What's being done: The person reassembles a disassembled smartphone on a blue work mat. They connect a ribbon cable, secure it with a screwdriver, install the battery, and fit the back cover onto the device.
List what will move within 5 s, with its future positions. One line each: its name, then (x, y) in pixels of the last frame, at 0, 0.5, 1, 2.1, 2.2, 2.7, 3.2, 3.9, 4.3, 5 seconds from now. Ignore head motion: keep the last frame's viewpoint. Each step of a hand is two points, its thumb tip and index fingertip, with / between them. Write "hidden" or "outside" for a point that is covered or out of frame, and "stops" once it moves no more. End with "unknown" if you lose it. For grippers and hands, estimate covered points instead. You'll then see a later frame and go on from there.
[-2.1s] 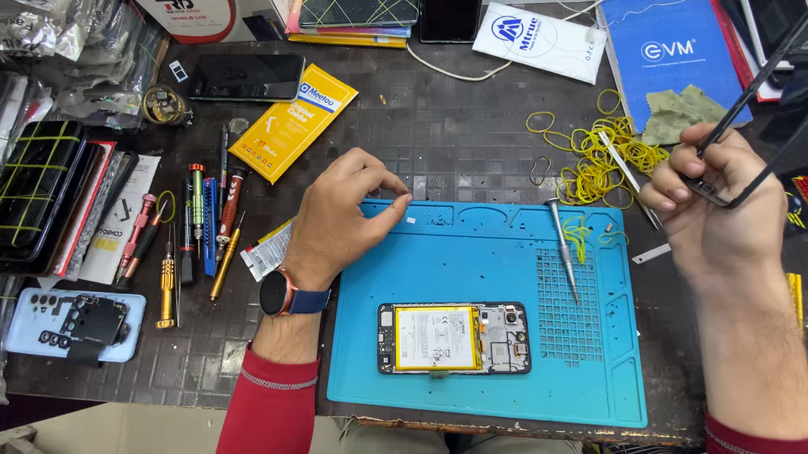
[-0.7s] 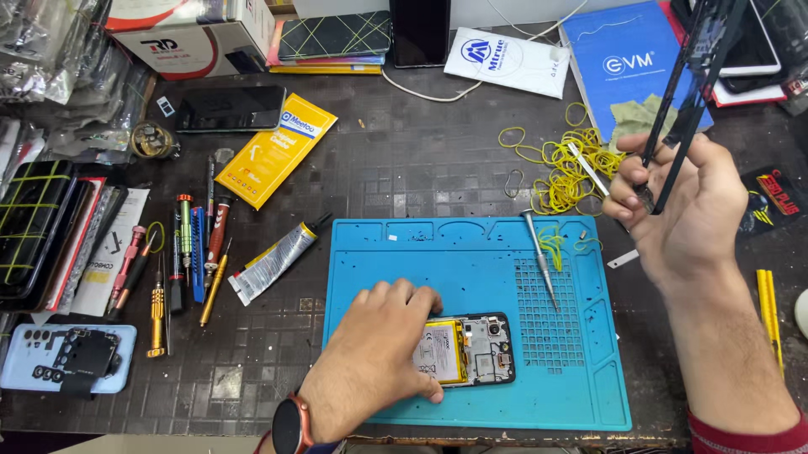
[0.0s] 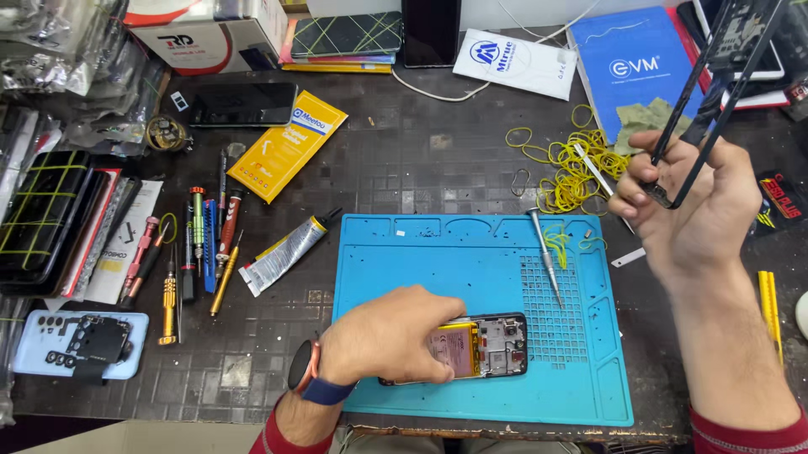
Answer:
opened smartphone with exposed battery: (454, 349) (446, 303) (451, 320) (447, 312) (444, 311) (439, 312) (440, 310) (484, 325) (491, 329) (495, 324)
black plastic phone midframe: (716, 91) (747, 90) (602, 138) (435, 298) (437, 302) (437, 310) (439, 309) (484, 323) (491, 328) (495, 323)
left hand: (445, 374)/(450, 330) (448, 324)/(452, 273) (463, 320)/(471, 290) (370, 311)/(444, 268) (366, 312)/(445, 265) (371, 309)/(441, 263) (383, 302)/(440, 265) (435, 294)/(486, 291) (445, 300)/(498, 296) (447, 299)/(490, 286)
right hand: (713, 137)/(642, 151) (769, 126)/(659, 148) (644, 168)/(580, 174) (463, 355)/(488, 274) (457, 359)/(484, 276) (451, 375)/(490, 289) (449, 365)/(471, 269) (497, 253)/(485, 252) (504, 249)/(503, 266) (500, 242)/(494, 256)

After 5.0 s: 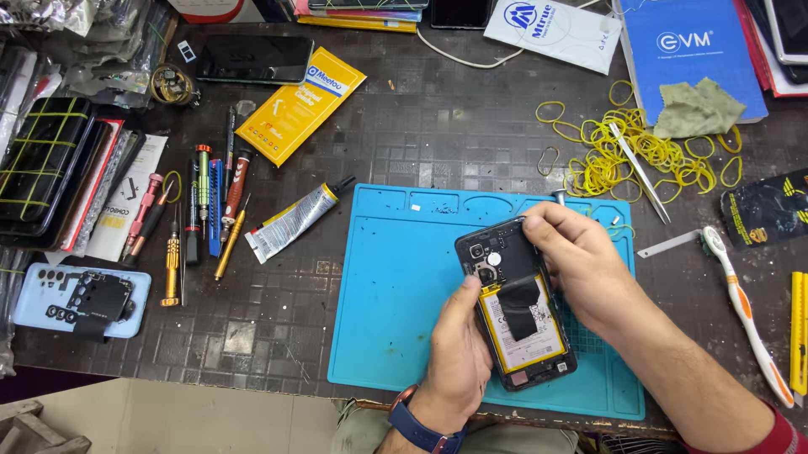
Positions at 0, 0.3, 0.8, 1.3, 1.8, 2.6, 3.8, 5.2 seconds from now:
opened smartphone with exposed battery: (515, 304) (495, 306) (484, 323) (487, 333) (485, 342) (492, 346) (484, 322) (512, 322)
black plastic phone midframe: (515, 303) (495, 304) (484, 322) (487, 332) (485, 341) (492, 345) (484, 320) (512, 323)
left hand: (468, 274)/(513, 264) (483, 286)/(500, 271) (490, 303)/(485, 296) (484, 309)/(494, 304) (466, 314)/(476, 272) (480, 321)/(484, 277) (483, 307)/(473, 279) (489, 326)/(482, 310)
right hand: (528, 219)/(520, 234) (516, 256)/(511, 259) (510, 345)/(519, 320) (510, 362)/(521, 327) (515, 349)/(507, 319) (512, 341)/(501, 308) (505, 301)/(502, 297) (524, 336)/(522, 317)

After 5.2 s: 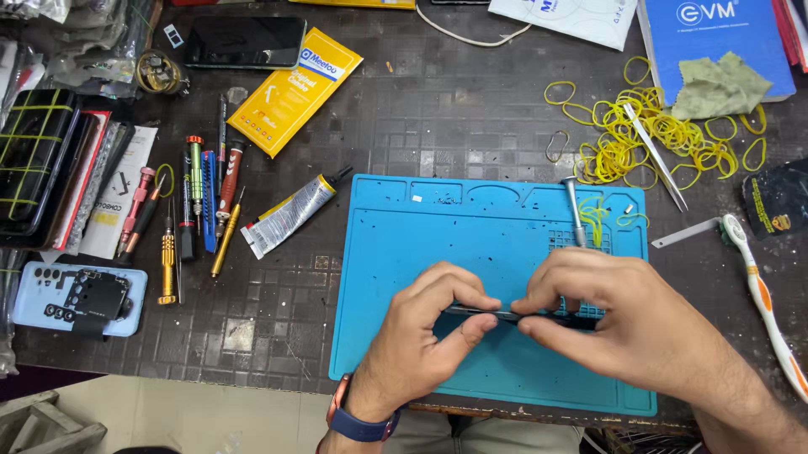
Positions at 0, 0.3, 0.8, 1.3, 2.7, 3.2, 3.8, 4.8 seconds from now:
opened smartphone with exposed battery: (518, 318) (524, 316) (540, 321) (537, 305) (566, 281) (557, 272) (525, 275) (520, 291)
black plastic phone midframe: (518, 319) (524, 318) (540, 323) (537, 307) (565, 282) (557, 274) (525, 277) (520, 292)
left hand: (493, 324)/(486, 307) (494, 323)/(485, 311) (491, 321)/(480, 310) (488, 304)/(481, 294) (555, 243)/(546, 249) (551, 229)/(536, 242) (529, 212)/(546, 242) (542, 237)/(561, 257)
right hand: (530, 332)/(528, 312) (538, 341)/(536, 315) (571, 342)/(577, 327) (617, 333)/(599, 299) (633, 216)/(613, 219) (641, 218)/(613, 225) (587, 272)/(608, 222) (557, 296)/(565, 271)

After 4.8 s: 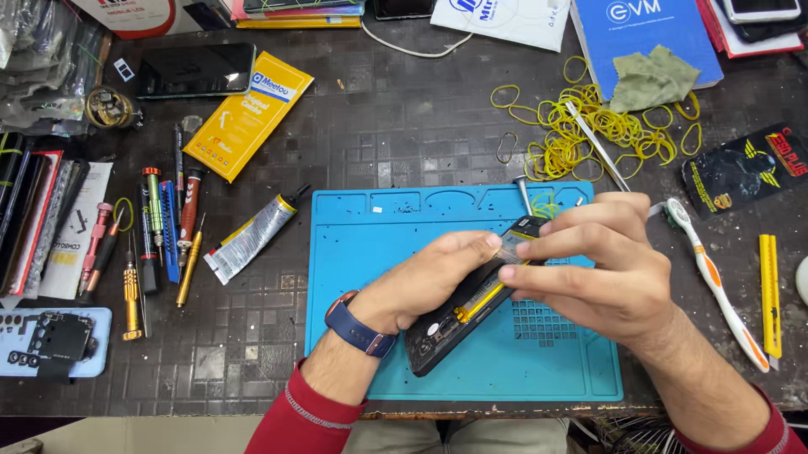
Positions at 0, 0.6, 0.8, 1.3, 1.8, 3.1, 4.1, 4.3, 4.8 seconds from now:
opened smartphone with exposed battery: (477, 296) (483, 264) (487, 272) (565, 287) (575, 310) (519, 269) (535, 284) (531, 282) (508, 277)
black plastic phone midframe: (477, 298) (483, 265) (487, 273) (566, 287) (576, 310) (519, 268) (535, 283) (531, 281) (508, 276)
left hand: (495, 241)/(517, 258) (467, 204)/(474, 212) (474, 208)/(486, 218) (500, 235)/(511, 227) (523, 294)/(523, 270) (495, 273)/(488, 253) (494, 293)/(488, 266) (490, 292)/(487, 264) (480, 288)/(473, 262)
right hand: (508, 299)/(510, 274) (548, 210)/(546, 173) (569, 195)/(563, 173) (535, 212)/(510, 201) (515, 251)/(492, 256) (528, 287)/(538, 265) (593, 314)/(590, 280) (550, 307)/(555, 277) (510, 290)/(518, 269)

